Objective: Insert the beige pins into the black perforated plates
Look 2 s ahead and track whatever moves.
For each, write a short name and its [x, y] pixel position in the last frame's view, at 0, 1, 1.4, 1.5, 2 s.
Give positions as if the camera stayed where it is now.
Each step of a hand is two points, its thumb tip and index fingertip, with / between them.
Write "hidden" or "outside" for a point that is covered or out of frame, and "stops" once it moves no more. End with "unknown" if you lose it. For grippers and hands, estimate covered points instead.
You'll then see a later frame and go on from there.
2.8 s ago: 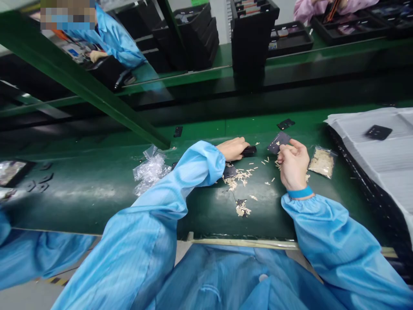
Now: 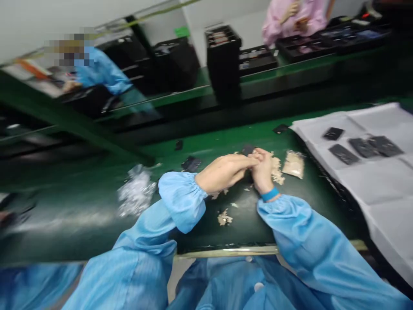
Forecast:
stack of black plates: [191, 164] [186, 172] [192, 168] [193, 160] [196, 166]
left hand: [241, 168]/[258, 164] [187, 182]/[190, 176] [195, 175]/[193, 168] [196, 167]/[194, 160] [196, 171]/[200, 163]
right hand: [252, 150]/[254, 147] [246, 155]/[254, 150] stops

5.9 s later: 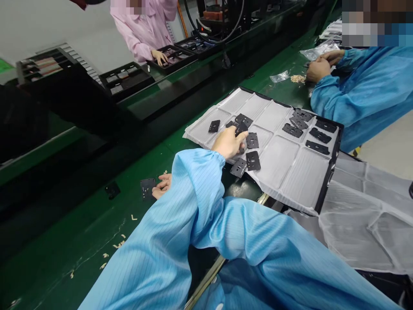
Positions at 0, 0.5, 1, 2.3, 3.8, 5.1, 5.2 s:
black perforated plate: hidden hidden [151, 187] hidden [121, 247] stops
stack of black plates: [240, 131] [243, 150] [273, 154] [262, 162] hidden hidden hidden
left hand: [249, 135]/[243, 139] [250, 161]/[247, 156] [260, 155]/[271, 150] [163, 155]/[173, 151] [128, 253]/[121, 246] stops

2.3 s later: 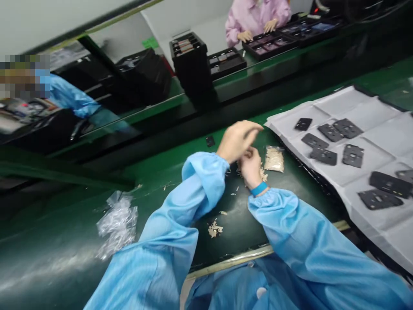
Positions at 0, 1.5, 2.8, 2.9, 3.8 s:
left hand: [256, 133]/[263, 133] [199, 195]/[196, 187] stops

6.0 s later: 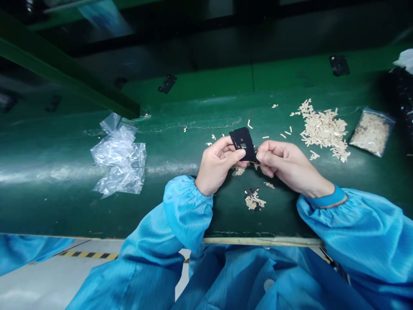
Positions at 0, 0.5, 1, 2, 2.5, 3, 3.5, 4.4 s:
black perforated plate: [243, 145] [243, 145] [244, 146] [244, 145] [238, 146] [243, 148] [242, 148] [249, 158]
left hand: [248, 152]/[245, 142] [248, 152]/[244, 143] [249, 153]/[245, 146] [248, 152]/[243, 145] [245, 147]/[235, 144] [248, 150]/[236, 146] [248, 149]/[238, 146] [257, 162]/[245, 156]
right hand: [256, 155]/[261, 162] [256, 155]/[262, 161] [257, 157]/[262, 161] [258, 159]/[260, 159] [264, 144]/[266, 153] [260, 150]/[267, 158] [257, 153]/[263, 161] [257, 153]/[266, 161]

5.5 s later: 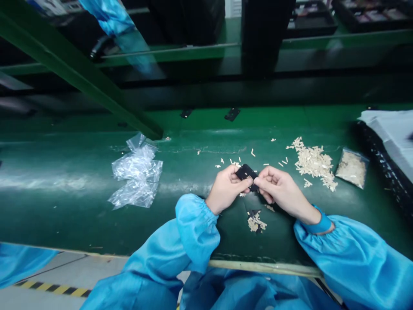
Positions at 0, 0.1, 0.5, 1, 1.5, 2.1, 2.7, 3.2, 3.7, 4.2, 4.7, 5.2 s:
black perforated plate: [248, 177] [250, 178] [317, 126] stops
small black insert: hidden hidden [267, 163] [266, 167] [264, 174] [258, 196] [262, 183] [264, 177] [270, 167] [270, 167] [256, 182] [255, 181]
left hand: [259, 180]/[247, 178] [258, 177]/[248, 175] [252, 174]/[253, 178] [259, 210]/[255, 208] [260, 210]/[256, 206] [258, 198]/[256, 194] [257, 192]/[256, 188] [259, 211]/[257, 196] [270, 208]/[267, 204] [256, 169]/[251, 167] [260, 178]/[256, 185] [249, 171]/[248, 176]
right hand: [254, 179]/[262, 184] [258, 177]/[264, 178] [269, 163]/[267, 161] [266, 166]/[268, 168] [264, 170]/[264, 172] [257, 199]/[261, 196] [261, 183]/[265, 188] [262, 180]/[266, 184] [272, 164]/[274, 169] [271, 164]/[272, 167] [260, 183]/[256, 182] [255, 211]/[256, 215]

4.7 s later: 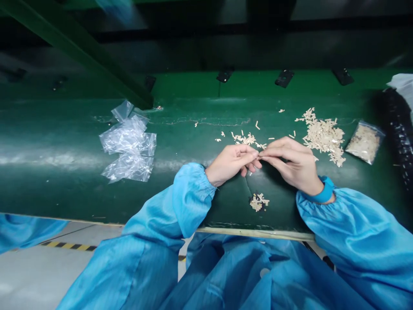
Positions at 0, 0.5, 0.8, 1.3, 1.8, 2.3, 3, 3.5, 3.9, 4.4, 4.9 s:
black perforated plate: [225, 75] [225, 75] [225, 75] [225, 75] [225, 75] [225, 75] [225, 75] [225, 75] [225, 75] [246, 94] [264, 110]
small black insert: [259, 156] [257, 155] [256, 155] [257, 152] [255, 156] [258, 150] [256, 159] [261, 148] [258, 166] [274, 140] [273, 139]
left hand: [264, 151]/[258, 159] [252, 145]/[250, 150] [256, 150]/[254, 153] [255, 151]/[255, 151] [250, 156]/[254, 157] [248, 150]/[252, 144] [254, 154]/[253, 156] [253, 161]/[250, 148] [255, 166]/[251, 151] [271, 81]/[269, 76] [249, 120]/[254, 110]
right hand: [264, 157]/[259, 156] [256, 186]/[257, 189] [256, 163]/[259, 166] [257, 153]/[260, 155] [256, 155]/[257, 157] [259, 153]/[260, 154] [260, 156]/[256, 157] [262, 152]/[262, 148] [259, 167]/[261, 171] [275, 137]/[275, 144] [276, 138]/[276, 141]

